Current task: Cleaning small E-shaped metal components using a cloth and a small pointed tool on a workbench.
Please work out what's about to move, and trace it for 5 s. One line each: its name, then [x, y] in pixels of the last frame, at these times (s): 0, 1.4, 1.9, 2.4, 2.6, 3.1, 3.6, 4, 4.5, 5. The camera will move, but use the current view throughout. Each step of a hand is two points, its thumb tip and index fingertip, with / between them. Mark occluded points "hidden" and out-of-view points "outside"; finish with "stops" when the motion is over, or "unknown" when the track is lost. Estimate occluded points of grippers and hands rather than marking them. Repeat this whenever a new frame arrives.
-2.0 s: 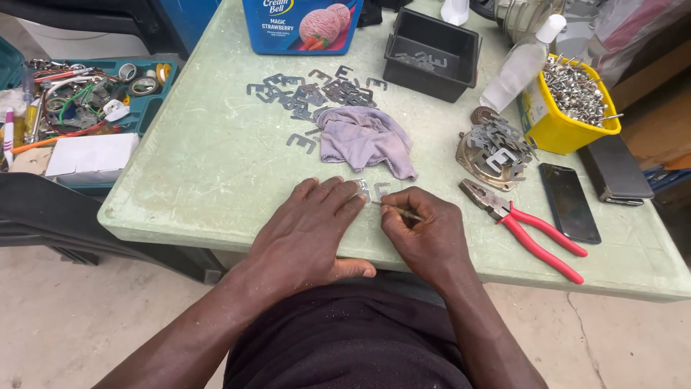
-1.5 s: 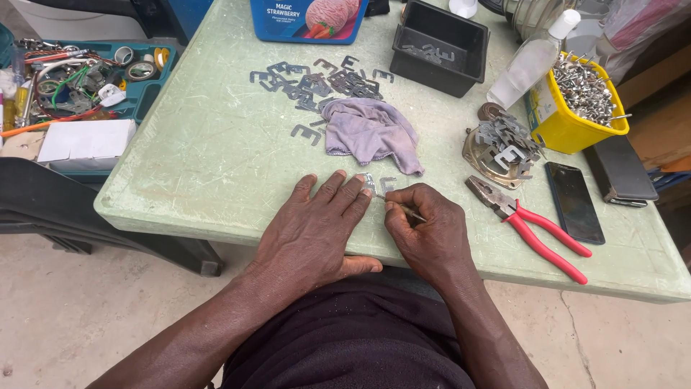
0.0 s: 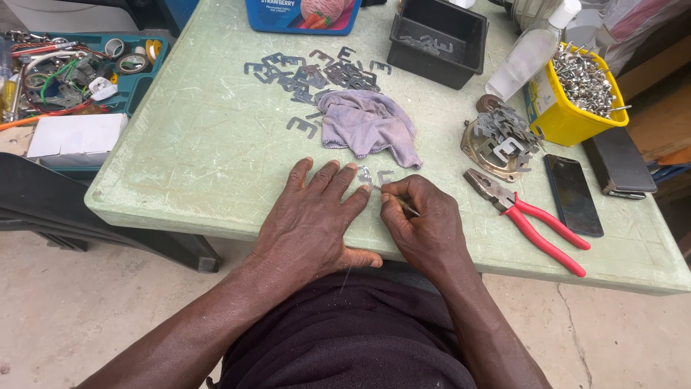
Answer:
thin pointed metal tool: [402, 204] [390, 184] [394, 177] stops
right hand: [387, 199]/[385, 193] [376, 180]/[374, 170] [382, 173]/[378, 166] stops

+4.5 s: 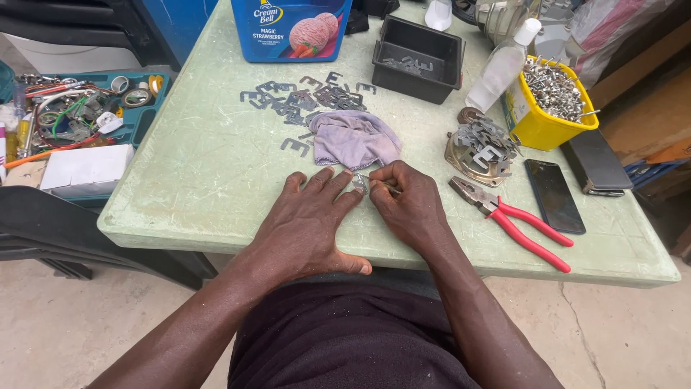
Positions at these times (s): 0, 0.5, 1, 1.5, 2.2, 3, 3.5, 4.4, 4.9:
thin pointed metal tool: [384, 185] [385, 185] [384, 188] [384, 188] [385, 188] [386, 187] [392, 177] [375, 145] [375, 146]
right hand: [377, 183]/[371, 177] [376, 183]/[371, 177] [375, 186]/[369, 182] [376, 188]/[372, 183] [377, 188]/[370, 180] [376, 187]/[370, 180] [380, 186]/[376, 168] [370, 143]/[367, 150] [369, 148]/[365, 155]

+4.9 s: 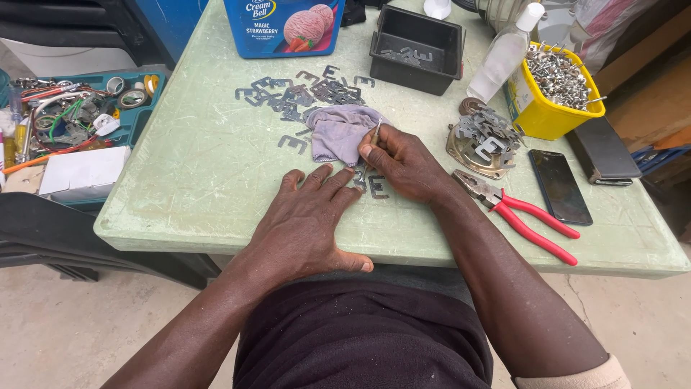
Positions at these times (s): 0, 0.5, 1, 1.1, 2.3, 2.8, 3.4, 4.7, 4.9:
thin pointed metal tool: [373, 142] [374, 141] [377, 143] [376, 143] [378, 139] [385, 150] [396, 176] [387, 195] [387, 193]
left hand: [381, 272]/[359, 193] [381, 271]/[360, 192] [380, 271]/[359, 192] [380, 271]/[359, 192] [381, 270]/[359, 193] [385, 270]/[357, 197] [352, 197]/[355, 198] [345, 189]/[344, 203] [344, 190]/[346, 202]
right hand: [366, 144]/[363, 151] [364, 148]/[362, 153] [366, 149]/[365, 154] [366, 149]/[364, 154] [367, 142]/[365, 147] [366, 156]/[374, 151] [380, 177]/[380, 170] [377, 194]/[374, 189] [376, 193]/[373, 188]

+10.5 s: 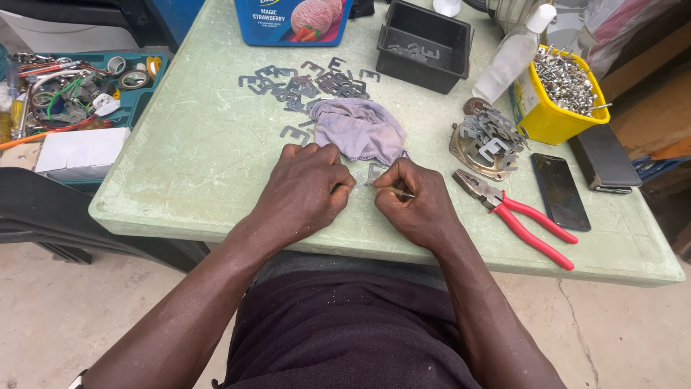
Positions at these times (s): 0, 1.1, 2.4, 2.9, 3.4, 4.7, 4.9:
thin pointed metal tool: [392, 190] [390, 187] [388, 186] [390, 187] [403, 178] [410, 173] [410, 174]
E-shaped metal plate: [360, 182] [359, 178] [359, 180] [359, 181] [355, 180] [343, 188] [340, 183]
left hand: [347, 185]/[339, 199] [349, 185]/[339, 198] [349, 184]/[339, 198] [349, 185]/[338, 197] [348, 189]/[347, 184] [336, 177]/[344, 185] [331, 165]/[334, 171]
right hand: [383, 192]/[378, 184] [382, 191]/[378, 184] [378, 186]/[373, 179] [378, 187]/[373, 180] [390, 174]/[387, 166] [394, 166]/[391, 155] [392, 169]/[391, 155]

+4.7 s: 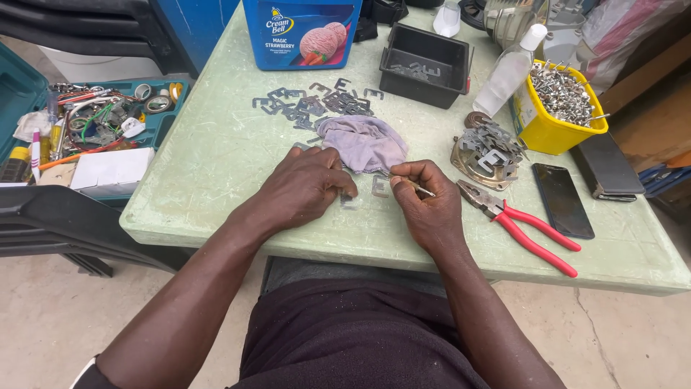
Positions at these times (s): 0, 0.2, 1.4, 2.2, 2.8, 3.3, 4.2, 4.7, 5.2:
thin pointed metal tool: [411, 185] [412, 186] [392, 195] stops
E-shaped metal plate: [349, 200] [345, 195] [361, 184] stops
left hand: [342, 190]/[349, 198] [337, 179]/[341, 184] [351, 187]/[349, 195] stops
right hand: [396, 179]/[394, 169] [395, 181]/[394, 168] [380, 193]/[376, 189] stops

